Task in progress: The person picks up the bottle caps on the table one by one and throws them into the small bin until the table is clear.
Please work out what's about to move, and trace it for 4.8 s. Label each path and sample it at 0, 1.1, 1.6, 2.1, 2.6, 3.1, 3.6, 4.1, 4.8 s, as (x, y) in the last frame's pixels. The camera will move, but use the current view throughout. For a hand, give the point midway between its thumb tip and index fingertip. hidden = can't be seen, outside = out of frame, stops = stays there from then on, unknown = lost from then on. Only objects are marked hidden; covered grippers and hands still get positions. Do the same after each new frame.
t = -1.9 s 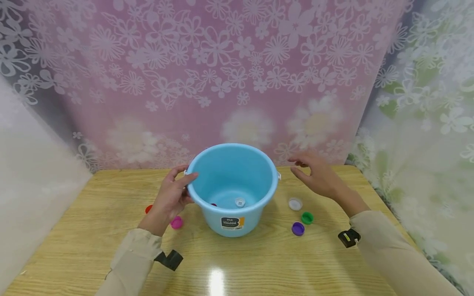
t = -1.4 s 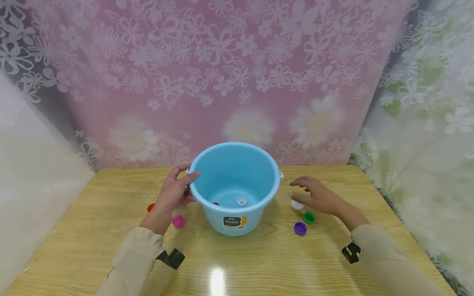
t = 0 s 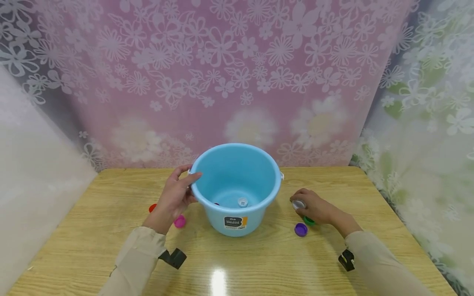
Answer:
white bottle cap: (298, 205) (306, 179) (303, 162) (288, 152) (265, 153) (244, 164) (241, 168) hidden hidden
right hand: (297, 205) (307, 179) (305, 160) (290, 151) (265, 154) (245, 165) (242, 168) (251, 165) (302, 158)

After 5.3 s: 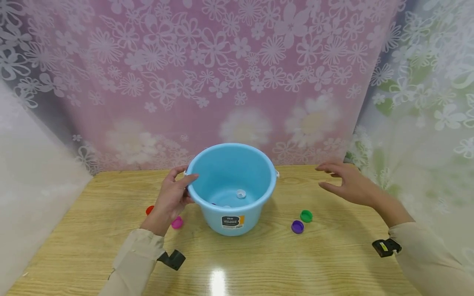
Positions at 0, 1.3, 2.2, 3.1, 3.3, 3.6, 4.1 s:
green bottle cap: (306, 215) (306, 215) (307, 215) (307, 208) (308, 201) (305, 190) (296, 165)
right hand: (321, 177) (308, 216) (307, 217) (309, 207) (309, 202) (306, 193) (298, 166)

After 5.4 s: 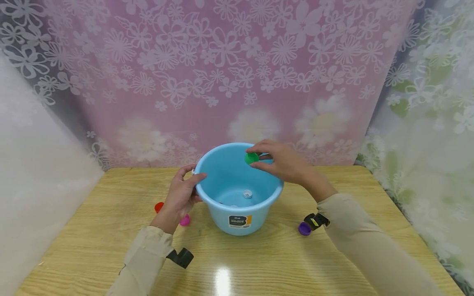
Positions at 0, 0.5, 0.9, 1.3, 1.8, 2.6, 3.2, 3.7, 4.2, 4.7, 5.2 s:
green bottle cap: (252, 158) (245, 163) (241, 174) (244, 199) stops
purple bottle cap: (304, 229) (304, 229) (304, 229) (304, 229) (304, 229) (304, 229) (303, 226) (303, 226) (305, 213) (311, 192) (312, 165)
right hand: (255, 160) (248, 164) (245, 164) (264, 155) (304, 165) (306, 215) (304, 228) (304, 229) (306, 214) (313, 193) (313, 166)

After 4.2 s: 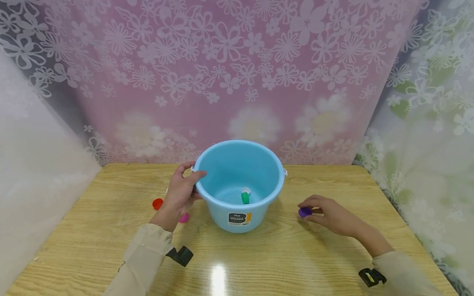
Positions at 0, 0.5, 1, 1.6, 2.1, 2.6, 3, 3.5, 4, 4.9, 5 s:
purple bottle cap: (305, 212) (312, 191) (313, 164) (289, 152) (264, 156) (249, 164) (245, 166) (242, 165) hidden hidden hidden
right hand: (305, 213) (312, 192) (313, 165) (290, 153) (266, 159) (250, 167) (245, 168) (242, 168) (248, 164) (285, 156) (284, 157)

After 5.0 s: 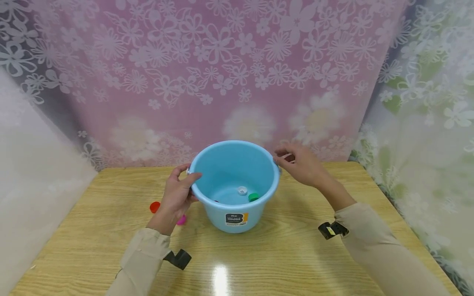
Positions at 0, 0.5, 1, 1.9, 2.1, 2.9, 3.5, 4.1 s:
left hand: (202, 169) (201, 169) (201, 168) (202, 169) (202, 168) (202, 168) (185, 168) (165, 195)

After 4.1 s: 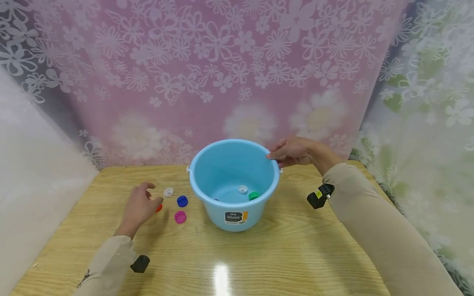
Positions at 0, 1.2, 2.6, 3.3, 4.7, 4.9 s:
red bottle cap: (159, 207) (158, 204) (181, 152) (217, 160) (235, 199) hidden
left hand: (165, 193) (164, 208) (191, 154) (226, 163) (225, 155) (211, 148)

